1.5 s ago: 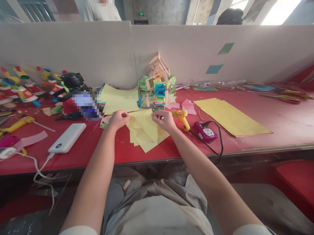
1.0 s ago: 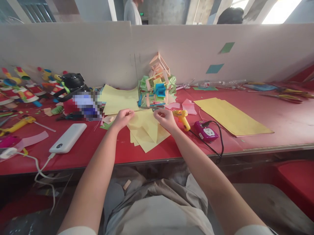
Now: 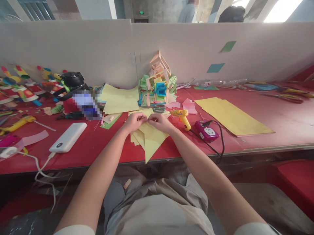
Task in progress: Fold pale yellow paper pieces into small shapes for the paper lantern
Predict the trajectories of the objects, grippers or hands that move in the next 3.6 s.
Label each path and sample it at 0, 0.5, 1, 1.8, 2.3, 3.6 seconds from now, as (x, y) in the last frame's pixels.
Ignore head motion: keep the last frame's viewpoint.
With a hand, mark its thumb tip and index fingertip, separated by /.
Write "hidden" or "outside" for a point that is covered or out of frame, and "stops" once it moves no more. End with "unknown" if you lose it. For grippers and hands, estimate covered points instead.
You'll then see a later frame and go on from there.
pale yellow paper square: (151, 137) (140, 127) (144, 130) (147, 111) (144, 133) (142, 117)
left hand: (148, 119)/(147, 121) (131, 111)/(131, 112) (139, 112)/(138, 113) (133, 102)/(145, 115) (147, 121)/(144, 121) (132, 111)/(132, 111)
right hand: (150, 122)/(149, 123) (154, 122)/(156, 125) (148, 121)/(147, 119) (158, 105)/(156, 108) (149, 121)/(149, 123) (160, 103)/(152, 115)

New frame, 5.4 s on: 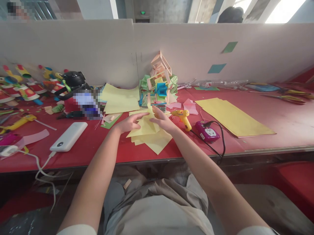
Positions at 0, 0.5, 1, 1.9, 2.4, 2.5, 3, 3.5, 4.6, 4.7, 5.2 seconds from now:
left hand: (141, 127)/(150, 116) (138, 126)/(139, 122) (141, 120)/(145, 117) (143, 119)/(146, 116) (143, 120)/(146, 117) (143, 120)/(146, 116) (143, 120)/(146, 116) (143, 120)/(146, 116) (142, 120)/(145, 114) (141, 119)/(144, 114) (144, 120)/(146, 118)

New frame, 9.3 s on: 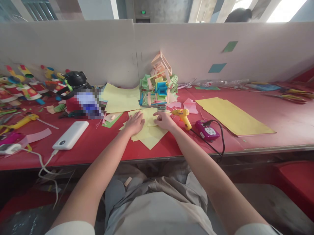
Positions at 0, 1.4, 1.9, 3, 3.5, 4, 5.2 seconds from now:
pale yellow paper square: (149, 120) (147, 118) (146, 117) (153, 112) (148, 111) (148, 114) (151, 119)
left hand: (144, 119)/(144, 114) (146, 112)/(147, 106) (144, 109)/(146, 107) (150, 121)/(150, 112) (143, 113)/(142, 113) (139, 115)/(142, 112) (151, 120)/(150, 113)
right hand: (155, 121)/(153, 117) (149, 111)/(148, 115) (149, 115)/(151, 112) (158, 107)/(159, 111) (156, 109)/(156, 110) (156, 112)/(156, 111) (155, 109)/(156, 114)

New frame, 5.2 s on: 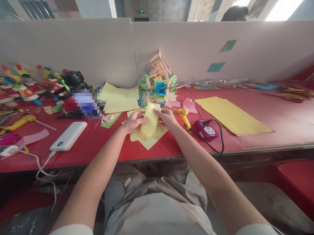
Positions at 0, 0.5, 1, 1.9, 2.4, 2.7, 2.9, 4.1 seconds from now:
left hand: (149, 120)/(149, 113) (150, 118)/(149, 113) (148, 116)/(147, 112) (149, 116)/(146, 112) (149, 116)/(146, 112) (147, 111)/(145, 113) (145, 110)/(142, 115) (144, 109)/(142, 114)

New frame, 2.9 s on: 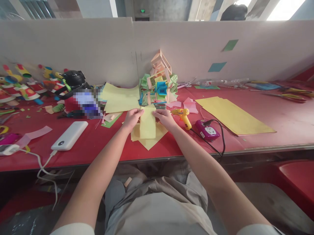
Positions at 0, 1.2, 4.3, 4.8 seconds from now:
pale yellow paper square: (148, 123) (149, 123) (152, 118) (151, 118)
left hand: (146, 110)/(143, 115) (144, 108)/(143, 114) outside (151, 109)/(149, 112)

